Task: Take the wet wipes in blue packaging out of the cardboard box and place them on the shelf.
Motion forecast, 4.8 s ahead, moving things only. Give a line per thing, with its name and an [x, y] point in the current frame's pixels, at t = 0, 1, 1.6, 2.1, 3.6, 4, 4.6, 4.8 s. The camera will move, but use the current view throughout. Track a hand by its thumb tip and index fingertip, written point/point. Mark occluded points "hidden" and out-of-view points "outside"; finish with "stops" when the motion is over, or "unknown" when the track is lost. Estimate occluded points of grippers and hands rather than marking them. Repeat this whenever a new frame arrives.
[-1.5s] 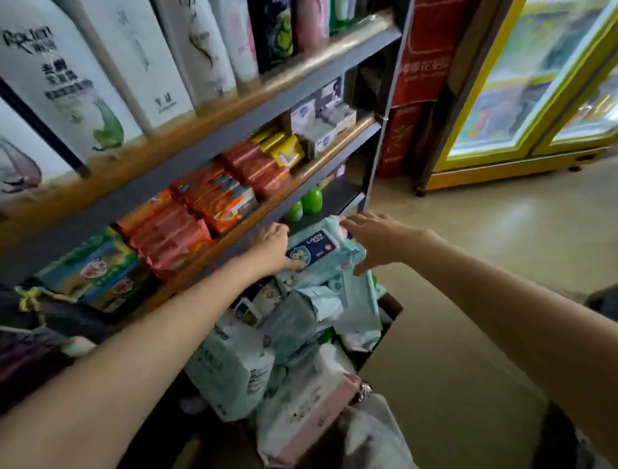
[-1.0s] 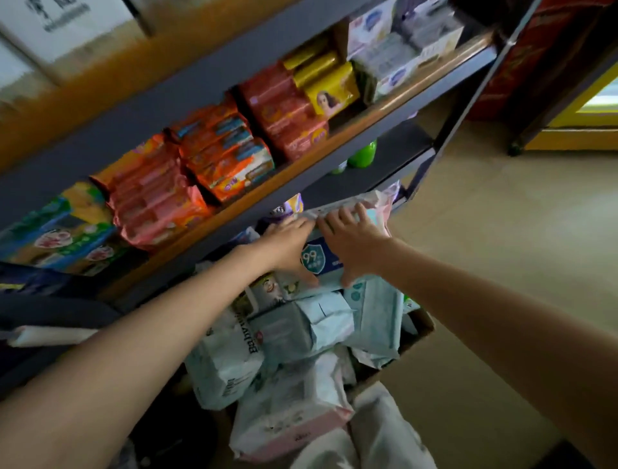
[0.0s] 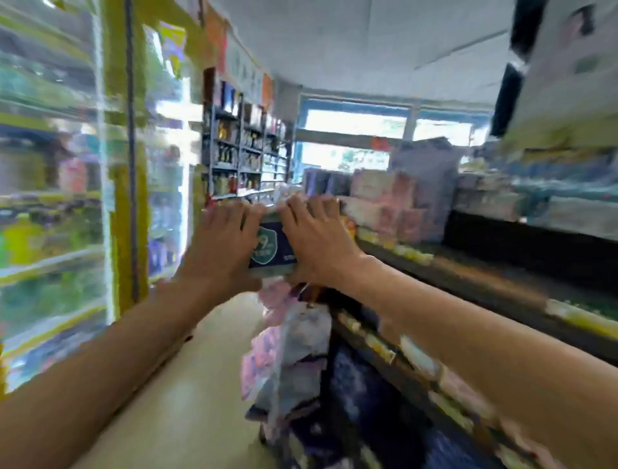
light blue Liyou wet wipes pack: [272, 242] [442, 197] [451, 226] [444, 225] stops
light blue Liyou wet wipes pack: hidden hidden hidden hidden hidden hidden [576, 434] [492, 193]
left hand: [258, 296]/[252, 219] [440, 211]/[456, 177] [436, 230]/[448, 219] [485, 231]/[493, 223] unknown
right hand: [289, 296]/[292, 215] [459, 226]/[458, 179] [467, 243]/[460, 211] [524, 228]/[524, 220] unknown

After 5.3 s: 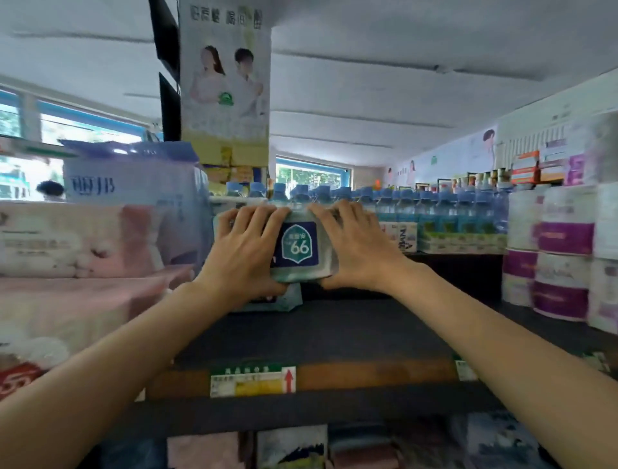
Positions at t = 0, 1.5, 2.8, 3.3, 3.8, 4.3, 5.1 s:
light blue Liyou wet wipes pack: [290, 244] [250, 239] hidden hidden hidden hidden hidden
left hand: [289, 288]/[281, 208] [240, 239]/[246, 236] unknown
right hand: [312, 280]/[309, 200] [273, 234]/[280, 208] unknown

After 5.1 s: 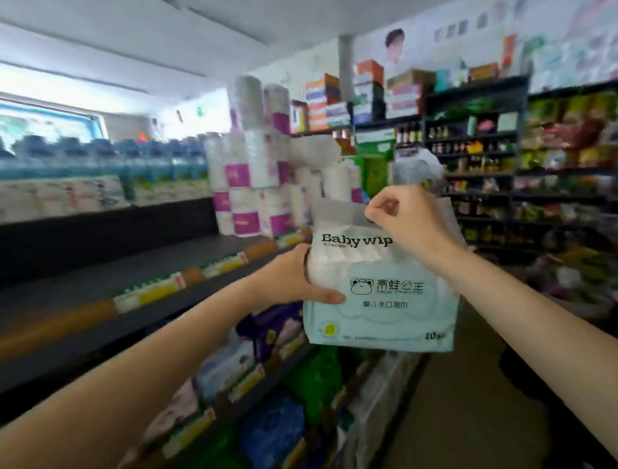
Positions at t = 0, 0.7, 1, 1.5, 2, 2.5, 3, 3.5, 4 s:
pale green Baby wipes bag: [381, 280] [175, 197] [185, 212] [187, 218] [177, 222] stops
left hand: [346, 303]/[350, 263] [159, 200]/[127, 184] [166, 213]/[140, 194] [173, 194]/[163, 184] [349, 278]/[342, 264] outside outside outside outside
right hand: [367, 208]/[364, 213] [162, 141]/[161, 144] [166, 167]/[166, 170] [194, 183]/[186, 179] [371, 266]/[370, 263] outside unknown

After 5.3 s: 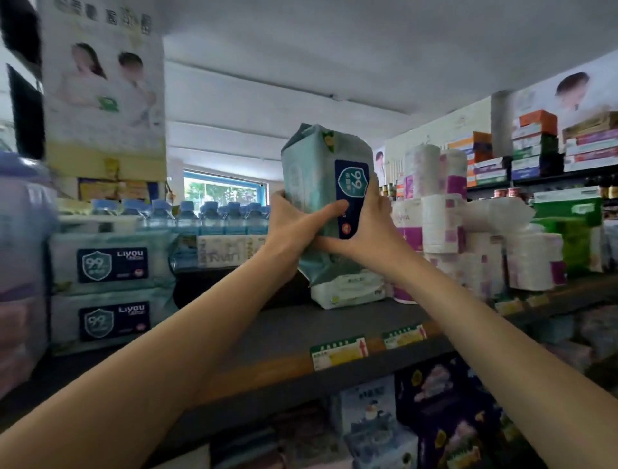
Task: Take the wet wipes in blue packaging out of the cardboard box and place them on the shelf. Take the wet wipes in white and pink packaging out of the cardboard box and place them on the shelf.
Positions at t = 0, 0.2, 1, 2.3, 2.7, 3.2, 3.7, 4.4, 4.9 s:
light blue Liyou wet wipes pack: [328, 198] [337, 181] [332, 234] [121, 325] [117, 327] hidden hidden hidden hidden
left hand: [346, 203]/[300, 194] [346, 189]/[327, 185] [317, 250]/[311, 245] [90, 322]/[96, 293] [111, 316]/[114, 290] [583, 467]/[570, 414] unknown
right hand: [307, 240]/[365, 168] [331, 222]/[358, 143] [346, 260]/[333, 208] [161, 344]/[116, 293] [165, 307]/[153, 282] outside unknown

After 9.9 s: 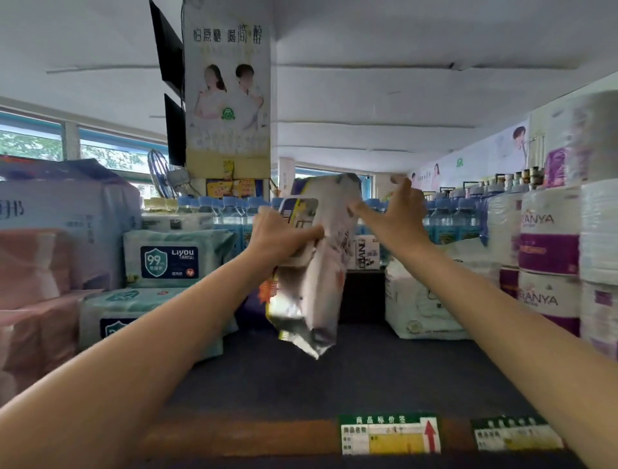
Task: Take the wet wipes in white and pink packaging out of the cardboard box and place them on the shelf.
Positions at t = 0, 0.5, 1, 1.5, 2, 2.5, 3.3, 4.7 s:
purple and silver kitchen wipes pack: [307, 259] [311, 283] [305, 301] [269, 330] hidden hidden hidden hidden
left hand: [330, 232]/[291, 227] [303, 261]/[306, 270] [288, 261]/[289, 255] [562, 389]/[579, 401] unknown
right hand: [342, 201]/[384, 178] [325, 270]/[303, 236] [330, 285]/[318, 272] outside unknown

